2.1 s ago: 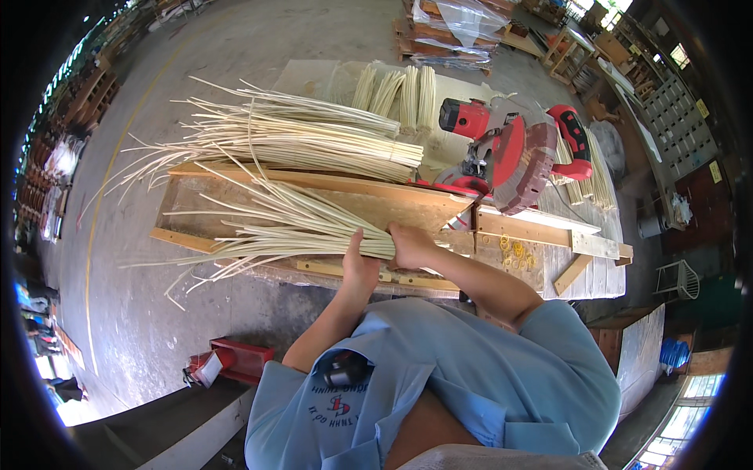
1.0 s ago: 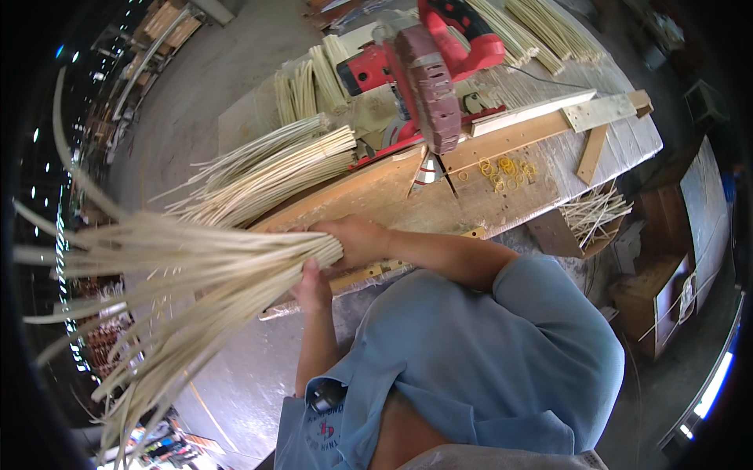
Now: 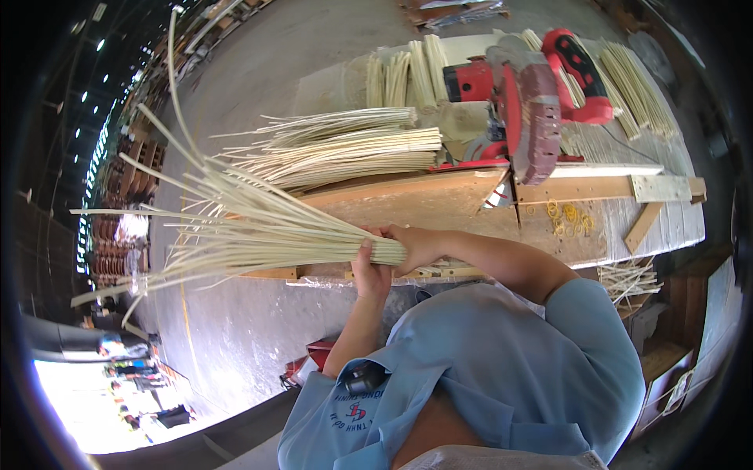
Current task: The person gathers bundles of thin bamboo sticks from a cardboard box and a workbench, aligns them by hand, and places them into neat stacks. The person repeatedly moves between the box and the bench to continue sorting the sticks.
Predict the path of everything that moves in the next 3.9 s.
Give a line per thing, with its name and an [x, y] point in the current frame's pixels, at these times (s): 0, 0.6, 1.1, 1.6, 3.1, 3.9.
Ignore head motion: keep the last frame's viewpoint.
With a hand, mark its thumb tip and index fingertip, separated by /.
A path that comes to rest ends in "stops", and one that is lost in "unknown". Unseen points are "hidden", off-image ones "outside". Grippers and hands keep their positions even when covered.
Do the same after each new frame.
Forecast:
bundle of long bamboo sticks: [288, 235] [286, 233] [309, 214] [331, 207] [326, 197] [280, 187]
left hand: [368, 242]/[369, 227] [334, 239]/[341, 222] [351, 220]/[361, 217] [361, 228]/[362, 229] [359, 230]/[366, 219] [365, 204]/[335, 195]
right hand: [399, 275]/[380, 244] [382, 270]/[368, 249] [390, 261]/[383, 236] [393, 256]/[385, 252] [389, 262]/[378, 247] [372, 236]/[372, 201]

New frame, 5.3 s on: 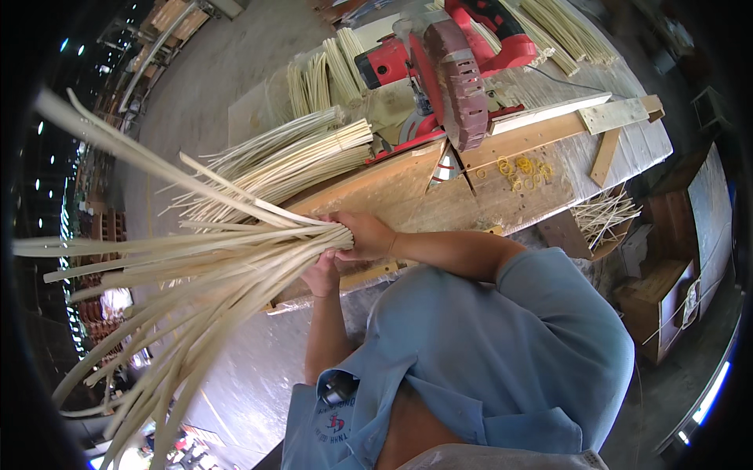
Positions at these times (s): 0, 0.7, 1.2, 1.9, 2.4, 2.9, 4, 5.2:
bundle of long bamboo sticks: [247, 261] [243, 265] [234, 265] [300, 246] [335, 243] [367, 242] [429, 228] [470, 157]
left hand: [330, 244]/[309, 223] [331, 250]/[314, 230] [315, 246]/[306, 234] [342, 229]/[361, 225] [410, 244]/[396, 204] [463, 234]/[455, 213] [513, 246]/[516, 220] [516, 247]/[511, 241]
right hand: [332, 254]/[324, 223] [340, 258]/[331, 232] [337, 258]/[327, 233] [391, 249]/[381, 238] [422, 246]/[419, 241] [477, 241]/[469, 226] [543, 243]/[538, 223] [582, 137]/[570, 117]

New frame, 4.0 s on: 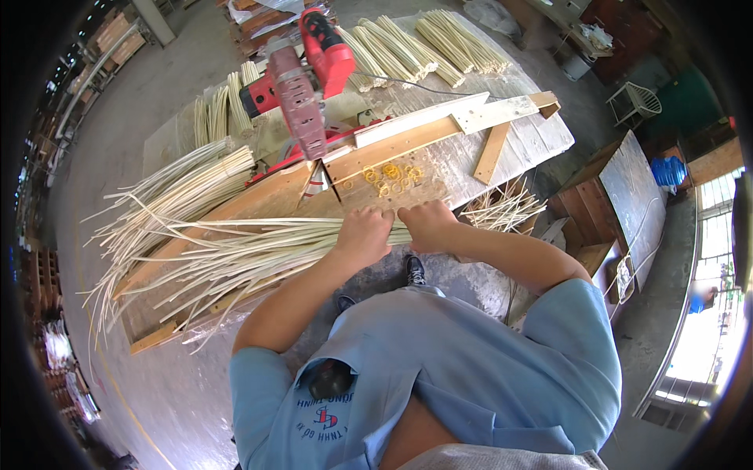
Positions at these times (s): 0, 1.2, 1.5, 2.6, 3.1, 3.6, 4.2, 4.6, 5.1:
bundle of long bamboo sticks: [300, 241] [348, 175] [349, 175] [259, 239] [251, 241] [254, 241] [254, 245] [248, 241] [297, 261]
left hand: [386, 250]/[384, 225] [390, 251]/[384, 246] [389, 247]/[385, 242] [320, 261]/[330, 262] [321, 256]/[326, 256] [325, 260]/[332, 260] [333, 260]/[339, 265] [351, 263]/[343, 268] [391, 252]/[385, 209]
right hand: [417, 243]/[411, 225] [459, 140]/[447, 124] [461, 139]/[450, 124] [366, 253]/[354, 262] [355, 251]/[346, 258] [355, 252]/[343, 262] [353, 257]/[345, 268] [364, 255]/[356, 255] [407, 251]/[402, 235]

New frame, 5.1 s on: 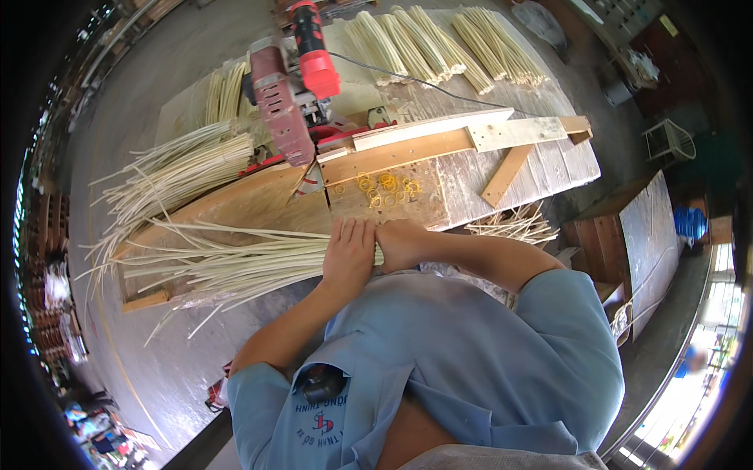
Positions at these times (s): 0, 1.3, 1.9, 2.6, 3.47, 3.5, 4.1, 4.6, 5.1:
bundle of long bamboo sticks: [277, 258] [294, 249] [297, 245] [294, 242] [284, 245] [283, 246] [290, 240] stops
left hand: [373, 264]/[372, 221] [384, 248]/[380, 234] [377, 244]/[374, 220] [379, 243]/[374, 222] [377, 242]/[372, 215] [377, 243]/[372, 215] [381, 238]/[375, 213] [381, 238]/[375, 207] [384, 233]/[375, 214]
right hand: [388, 268]/[388, 248] [427, 206]/[427, 209] [433, 233]/[433, 234] [427, 228]/[435, 246] [415, 263]/[415, 261] [415, 265]/[415, 263] [415, 255]/[412, 261] [420, 249]/[412, 235] [418, 228]/[409, 207]

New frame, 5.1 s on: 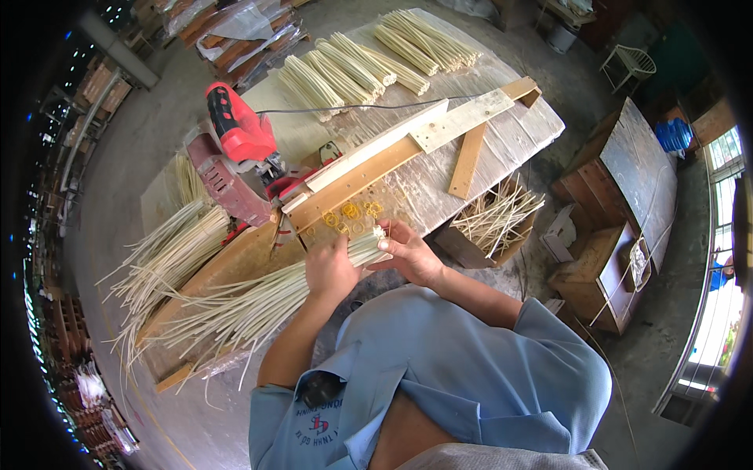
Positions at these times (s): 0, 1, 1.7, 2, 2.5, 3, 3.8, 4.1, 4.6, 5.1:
bundle of long bamboo sticks: [277, 291] [184, 353] [226, 305] hidden hidden hidden hidden hidden hidden hidden
single short bamboo stick: hidden hidden [462, 335] [462, 335] [462, 335] [462, 335] [467, 329] [480, 327] [504, 256] [489, 253]
pair of short bamboo sticks: hidden hidden hidden hidden hidden hidden [487, 228] [485, 228] [466, 248] [471, 245]
left hand: [359, 259]/[345, 244] [258, 307]/[249, 293] [244, 292]/[236, 256] [320, 313]/[338, 298] [380, 416]/[395, 407] [424, 363]/[428, 354] [479, 243]/[472, 245] [478, 244]/[471, 247] [462, 258]/[457, 264] [467, 283]/[459, 289]
right hand: [380, 245]/[373, 228] [346, 244]/[341, 244] [374, 329]/[382, 326] [392, 377]/[396, 376] [406, 433]/[406, 432] [401, 413]/[399, 413] [457, 344]/[460, 346] [468, 335]/[468, 338] [496, 260]/[481, 264] [471, 260]/[462, 263]

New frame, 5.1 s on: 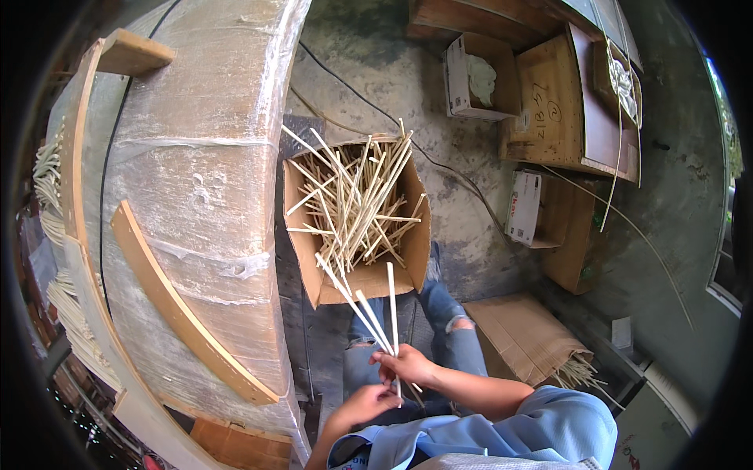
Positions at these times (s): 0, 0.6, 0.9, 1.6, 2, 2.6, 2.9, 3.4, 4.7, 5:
single short bamboo stick: [393, 323] [447, 205] [439, 187] hidden hidden hidden hidden hidden hidden hidden
pair of short bamboo sticks: [362, 315] [443, 224] [432, 201] hidden hidden hidden hidden hidden hidden hidden
handful of short bamboo sticks: [356, 197] [356, 197] [356, 197] [363, 207] [355, 216] [368, 206] [415, 210] [448, 217] [366, 195] [366, 195]
left hand: [396, 393]/[395, 391] [356, 251]/[360, 250] [351, 228]/[346, 232] [362, 226]/[325, 201] [368, 238]/[341, 218] [382, 231]/[349, 205] [435, 259]/[391, 202] [463, 265]/[413, 211] [340, 222]/[311, 216] [367, 252]/[359, 245]
right hand: [377, 352]/[372, 358] [419, 232]/[419, 228] [398, 213]/[399, 202] [359, 239]/[371, 226] [350, 251]/[361, 220] [359, 252]/[357, 220] [395, 245]/[403, 208] [424, 251]/[436, 204] [391, 227]/[409, 213] [370, 263]/[400, 239]

